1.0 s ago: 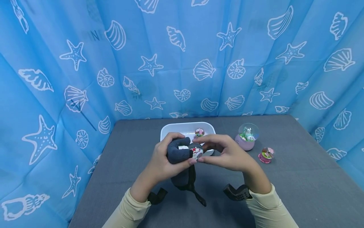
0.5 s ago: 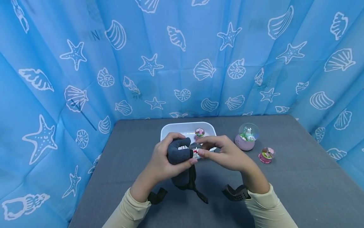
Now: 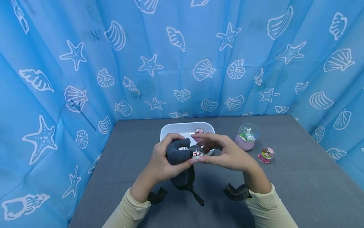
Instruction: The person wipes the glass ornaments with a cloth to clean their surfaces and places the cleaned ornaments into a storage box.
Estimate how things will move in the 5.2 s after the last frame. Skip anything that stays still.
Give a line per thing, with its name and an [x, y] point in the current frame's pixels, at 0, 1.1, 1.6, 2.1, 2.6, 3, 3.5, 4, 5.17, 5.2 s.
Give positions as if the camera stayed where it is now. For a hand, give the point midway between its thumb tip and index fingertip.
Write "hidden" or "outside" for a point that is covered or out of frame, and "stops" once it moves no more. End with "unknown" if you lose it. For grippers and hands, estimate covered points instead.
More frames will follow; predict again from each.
dark blue-gray folded cloth: [179, 158] [178, 158] [179, 158] [175, 154] stops
small snow globe with white base and red figure: [192, 151] [191, 151] [193, 150] [205, 138] [205, 135] [204, 135] [203, 138] [203, 142] stops
left hand: [193, 150] [191, 148] [192, 149] [188, 145] stops
right hand: [200, 148] [200, 151] [201, 147] [215, 135] [212, 132] [210, 133] [208, 137] [206, 139] stops

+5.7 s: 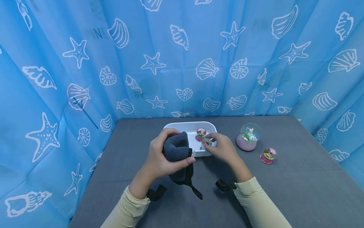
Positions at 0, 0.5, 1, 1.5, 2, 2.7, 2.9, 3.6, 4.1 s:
right hand: [208, 142] [208, 140] [210, 138] [218, 134] [244, 142] [280, 150] [281, 154] [272, 158] [273, 154]

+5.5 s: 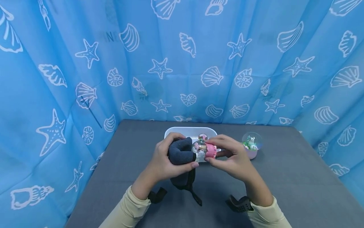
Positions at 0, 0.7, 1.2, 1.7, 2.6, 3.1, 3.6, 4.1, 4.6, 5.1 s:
small snow globe with bright pink base: [205, 149] [192, 154] stops
right hand: [210, 152] [200, 156] [200, 153] [203, 152] [205, 159] [204, 157] [203, 151] [205, 157] stops

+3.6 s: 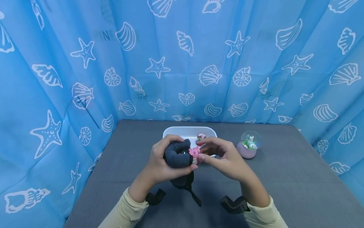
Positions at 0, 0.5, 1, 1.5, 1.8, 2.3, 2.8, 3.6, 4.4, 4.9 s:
small snow globe with bright pink base: [190, 155] [190, 155] [190, 155] [190, 155] [191, 155] [191, 154] [191, 155] [192, 155] [193, 155] [212, 147]
right hand: [202, 151] [203, 157] [203, 158] [202, 157] [202, 156] [203, 151] [202, 157] [203, 155] [202, 157] [212, 145]

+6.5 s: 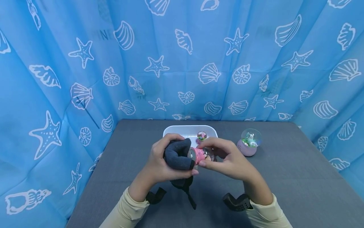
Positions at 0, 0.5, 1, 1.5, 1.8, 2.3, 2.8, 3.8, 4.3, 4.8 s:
small snow globe with bright pink base: [201, 155] [199, 155] [198, 155] [196, 154] stops

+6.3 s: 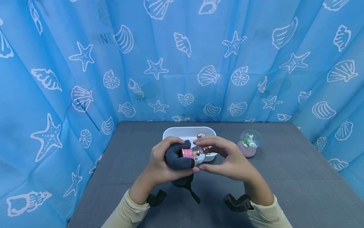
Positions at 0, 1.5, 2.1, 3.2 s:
small snow globe with bright pink base: [193, 154] [199, 154] [206, 142] [195, 145]
right hand: [203, 156] [207, 151] [213, 141] [196, 143]

